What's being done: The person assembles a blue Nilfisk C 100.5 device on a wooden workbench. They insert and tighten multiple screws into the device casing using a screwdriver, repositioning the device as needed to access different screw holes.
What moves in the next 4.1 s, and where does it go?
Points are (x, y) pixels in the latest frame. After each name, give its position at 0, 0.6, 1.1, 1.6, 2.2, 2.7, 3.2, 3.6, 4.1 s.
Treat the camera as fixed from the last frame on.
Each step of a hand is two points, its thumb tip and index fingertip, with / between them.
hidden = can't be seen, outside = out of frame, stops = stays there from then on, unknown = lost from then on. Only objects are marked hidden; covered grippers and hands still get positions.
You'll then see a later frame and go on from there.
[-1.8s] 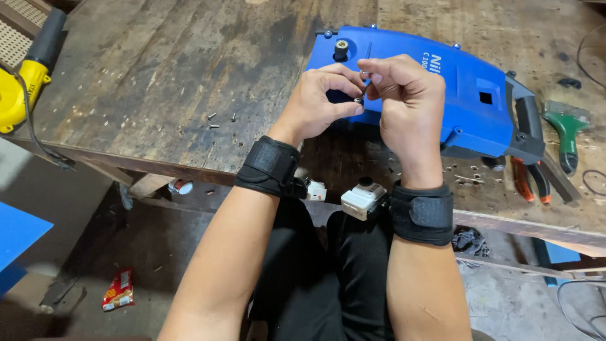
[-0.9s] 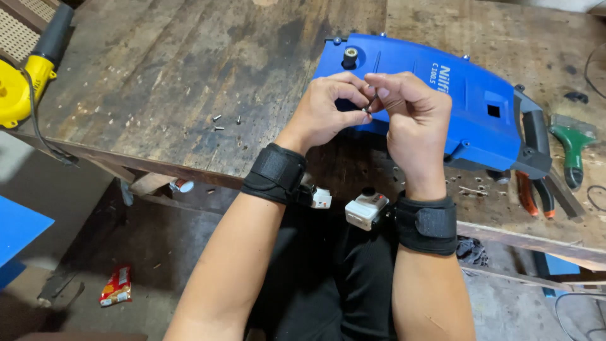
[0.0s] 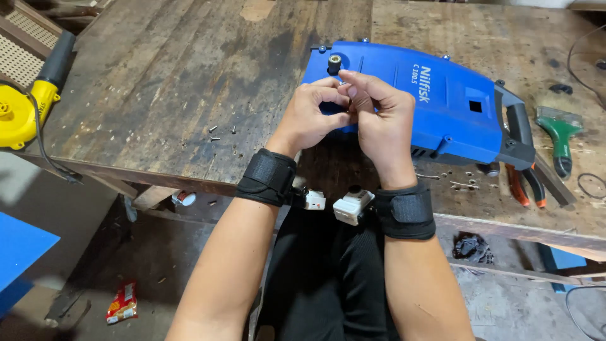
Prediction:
right hand: (349, 85)/(343, 74) (351, 98)/(348, 93) (347, 95)/(347, 89) (346, 100)/(347, 92) (345, 103)/(347, 99) (344, 101)/(345, 97) (342, 100)/(347, 95) (344, 97)/(353, 101) (341, 95)/(353, 103)

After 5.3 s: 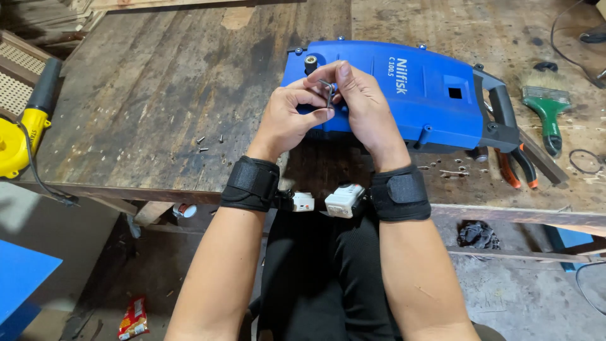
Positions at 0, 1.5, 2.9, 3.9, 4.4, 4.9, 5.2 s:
right hand: (342, 65)/(311, 81) (329, 79)/(326, 86) (313, 85)/(320, 92) (329, 68)/(321, 68) (331, 73)/(325, 75) (328, 86)/(320, 76) (325, 84)/(335, 82)

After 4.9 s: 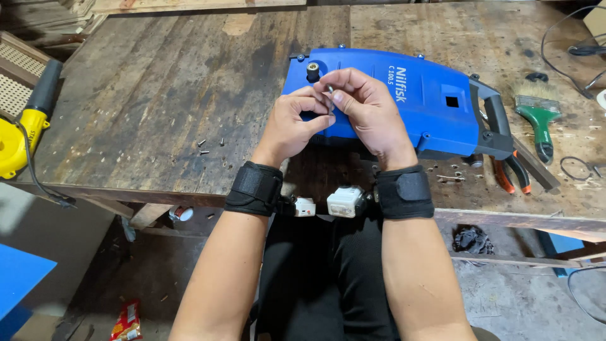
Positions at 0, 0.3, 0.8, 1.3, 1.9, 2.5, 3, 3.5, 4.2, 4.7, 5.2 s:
metal L-shaped hex key: (330, 96) (337, 90) (324, 100) (325, 100) (333, 84) (330, 90) (331, 99) (328, 98) (325, 100) (322, 99) (324, 88)
right hand: (332, 92)/(324, 82) (328, 89)/(338, 88) (341, 88)/(334, 92) (327, 98)/(332, 92) (330, 81)/(333, 79) (338, 83)/(325, 76) (343, 78)/(321, 81) (350, 92)/(319, 77) (345, 91)/(323, 87) (326, 95)/(323, 80) (314, 90)/(331, 84)

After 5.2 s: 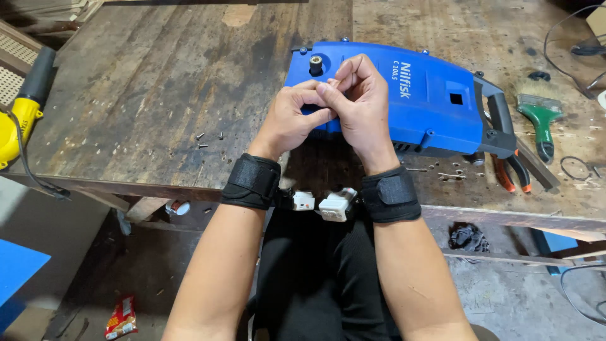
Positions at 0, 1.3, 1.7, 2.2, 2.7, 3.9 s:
metal L-shaped hex key: (330, 83) (329, 92) (331, 96) (331, 97) (333, 94) (338, 97)
right hand: (319, 85)/(337, 79) (332, 83)/(319, 75) (333, 84)/(328, 77) (334, 81)/(323, 74) (329, 87)/(326, 83) (336, 89)/(346, 85)

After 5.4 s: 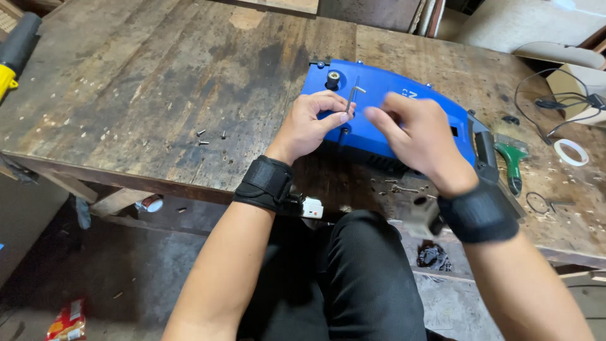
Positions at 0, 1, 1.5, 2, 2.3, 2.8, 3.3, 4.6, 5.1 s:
metal L-shaped hex key: (352, 98) (440, 143) (470, 163) (495, 170) (510, 174) (540, 172) (556, 175) (500, 165) (479, 169)
small silver screw: (204, 142) (204, 142) (204, 142) hidden hidden hidden hidden (445, 155) (445, 157)
left hand: (347, 119)/(350, 116) (422, 159)/(421, 150) (437, 200)/(433, 186) (212, 140)/(213, 136) (201, 131)/(199, 133) (331, 109)/(335, 108) (432, 145)/(437, 148) (420, 162)/(440, 143) (425, 157)/(431, 149)
right hand: (367, 116)/(384, 123) (440, 183)/(443, 167) (465, 176)/(452, 176) (495, 177)/(478, 176) (506, 182)/(491, 178) (532, 177)/(512, 177) (551, 182)/(529, 185) (499, 173)/(486, 173) (480, 175)/(471, 170)

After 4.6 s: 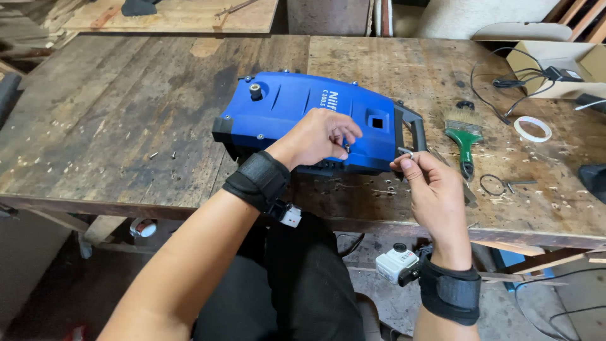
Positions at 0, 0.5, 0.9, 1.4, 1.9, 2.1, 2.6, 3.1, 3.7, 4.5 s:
metal L-shaped hex key: (405, 152) (393, 159) (379, 147) (357, 137) (354, 137) (353, 139) (352, 139) (357, 143) (352, 142) (351, 141)
left hand: (344, 159)/(359, 139) (347, 153)/(352, 146) (349, 153)/(353, 147) (346, 151)/(351, 144) (348, 149)/(348, 145) (348, 148)/(348, 144) (352, 146)/(351, 141) (353, 150)/(352, 140) stops
right hand: (403, 160)/(396, 162) (394, 164)/(388, 161) (379, 156)/(378, 144) (368, 138)/(367, 129) (360, 141)/(361, 132) (360, 143)/(361, 134) (356, 143)/(357, 135) (367, 156)/(368, 144) (361, 171)/(357, 153) (347, 167)/(347, 155)

